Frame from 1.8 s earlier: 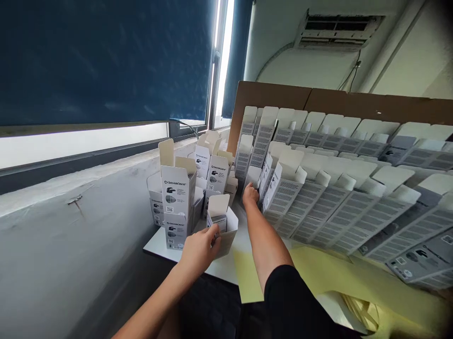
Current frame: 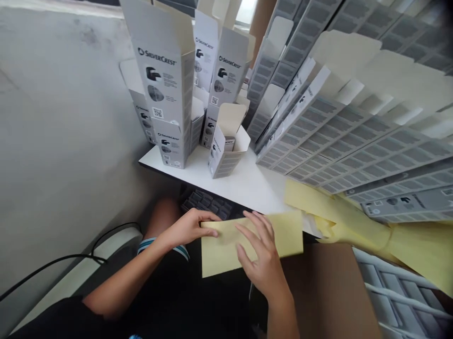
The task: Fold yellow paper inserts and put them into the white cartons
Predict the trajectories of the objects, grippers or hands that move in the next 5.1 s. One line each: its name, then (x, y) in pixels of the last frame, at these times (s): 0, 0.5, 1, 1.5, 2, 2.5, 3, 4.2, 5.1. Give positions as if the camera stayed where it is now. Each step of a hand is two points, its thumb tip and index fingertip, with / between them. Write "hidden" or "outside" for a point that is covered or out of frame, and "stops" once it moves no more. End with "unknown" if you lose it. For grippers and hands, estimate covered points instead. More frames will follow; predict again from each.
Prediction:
small white open carton: (228, 146) (228, 146) (228, 146) (228, 146) (228, 146) (228, 146) (228, 146) (228, 146) (245, 161)
yellow paper sheet: (251, 243) (201, 258) (211, 256) (223, 261) (266, 212) (287, 205) (284, 201) (295, 199) (295, 199)
left hand: (221, 234)/(222, 225) (209, 226)/(210, 223) (223, 236)/(227, 229) (228, 233)/(230, 242) (214, 200)/(215, 212) (238, 224)/(234, 237) (231, 209)/(229, 219) (221, 173)/(203, 145) (241, 203)/(243, 175)
right hand: (242, 242)/(235, 225) (218, 235)/(223, 251) (227, 236)/(230, 253) (233, 238)/(242, 255) (286, 201)/(285, 207) (335, 215)/(335, 211) (313, 208)/(329, 203) (256, 203)/(254, 210) (271, 208)/(266, 212)

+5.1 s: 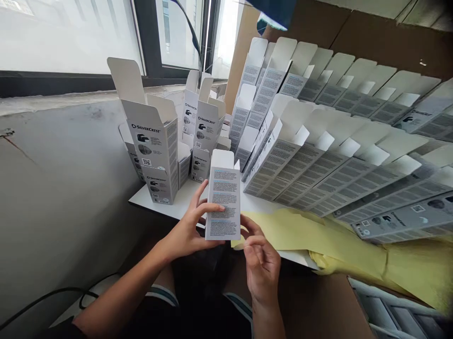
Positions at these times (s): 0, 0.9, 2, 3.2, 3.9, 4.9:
small white open carton: (224, 200) (225, 198) (226, 204) (237, 162) (244, 156) (245, 153)
small white open carton: (209, 123) (209, 123) (209, 123) (209, 123) (209, 123) (213, 163)
left hand: (223, 241)/(223, 213) (223, 240)/(226, 210) (220, 246)/(227, 218) (233, 179)/(230, 160) (238, 179)/(234, 164) unknown
right hand: (249, 245)/(245, 250) (235, 246)/(229, 247) (229, 244)/(224, 247) (238, 226)/(237, 214) (239, 224)/(237, 215) (238, 224)/(236, 218)

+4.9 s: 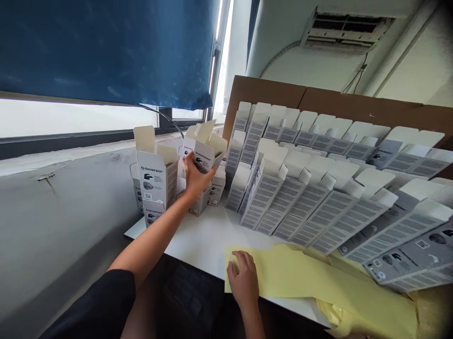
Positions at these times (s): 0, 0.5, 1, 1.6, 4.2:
yellow paper sheet: (270, 272) (270, 272) (270, 283) outside (257, 280)
small white open carton: (207, 195) (208, 214) (206, 220) stops
right hand: (234, 262)/(231, 254) (243, 269)/(234, 266) (244, 304)/(230, 287) (227, 312)/(224, 291) (311, 263)/(311, 263)

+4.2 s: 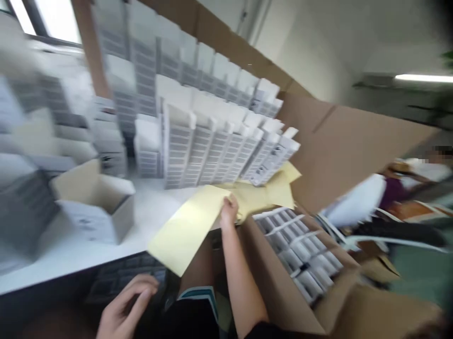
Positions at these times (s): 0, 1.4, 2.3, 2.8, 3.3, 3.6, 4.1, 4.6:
small white open carton: (96, 207) (101, 207) (83, 237) (80, 235) (70, 241) (77, 240) (87, 243) (142, 185)
left hand: (153, 290)/(154, 300) (118, 235)/(68, 212) (126, 278)/(109, 244) (124, 278)/(108, 240) (121, 279)/(105, 242) (118, 283)/(104, 243) (121, 293)/(113, 254) (143, 220)/(123, 176)
right hand: (225, 194)/(226, 194) (166, 254)/(166, 260) (155, 257)/(147, 264) (144, 266)/(119, 282) (135, 281)/(118, 291) (133, 303)/(127, 302) (141, 271)/(123, 282) (153, 215)/(163, 184)

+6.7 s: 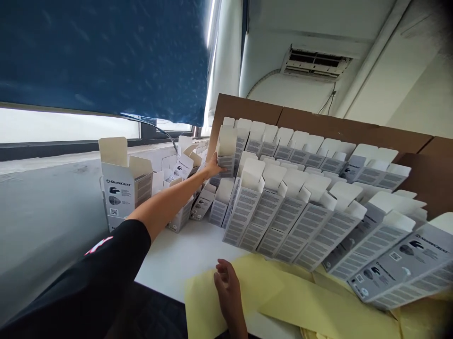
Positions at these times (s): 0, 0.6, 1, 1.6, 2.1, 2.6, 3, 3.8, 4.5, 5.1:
small white open carton: (226, 153) (233, 164) (233, 163) (232, 165) stops
small white open carton: (203, 202) (203, 202) (203, 202) (203, 202) (203, 202) (203, 202) (203, 202) (198, 216) (182, 240) (181, 242)
small white open carton: (183, 168) (183, 168) (183, 168) (183, 168) (183, 168) (183, 168) (183, 168) (183, 168) (183, 168) (207, 194)
left hand: (227, 170)/(223, 155) (227, 181)/(229, 170) (229, 176)/(229, 169) (229, 179)/(228, 177) (232, 180)/(227, 163) (204, 248)/(206, 249) (194, 303)/(199, 280) (194, 304)/(198, 272) (186, 269)/(183, 229) (180, 266)/(179, 239)
right hand: (216, 273)/(217, 263) (216, 271)/(217, 263) (217, 271)/(218, 263) (217, 271)/(218, 263) (217, 271)/(218, 263) (224, 271)/(227, 263) (201, 226)/(210, 209) (206, 206)/(208, 207) (185, 244)/(183, 245) (198, 209)/(199, 208)

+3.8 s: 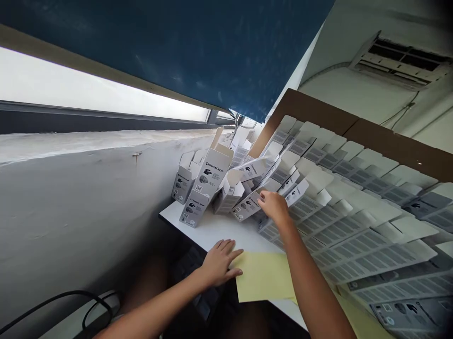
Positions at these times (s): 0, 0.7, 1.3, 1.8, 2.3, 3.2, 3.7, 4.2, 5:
yellow paper sheet: (270, 277) (270, 277) (270, 277) (270, 277) (270, 277) (264, 273) (262, 297) (243, 309) (257, 323)
small white open carton: (248, 205) (242, 223) (235, 224) (236, 226) (235, 224) (237, 219) (244, 223) stops
small white open carton: (253, 169) (253, 169) (255, 187) (242, 163) (231, 151) stops
left hand: (241, 274)/(242, 251) (240, 247)/(235, 213) (235, 243)/(230, 220) (235, 243)/(230, 220) (235, 243)/(230, 220) (233, 241)/(227, 212) (231, 260)/(220, 239) (241, 302)/(240, 298) (248, 334)/(250, 325)
right hand: (259, 199)/(259, 201) (250, 228)/(248, 229) (242, 198)/(241, 197) (237, 189)/(238, 182) (232, 187)/(235, 178) (257, 306)/(248, 274) (261, 321)/(256, 312) outside/(266, 331) (254, 335)/outside

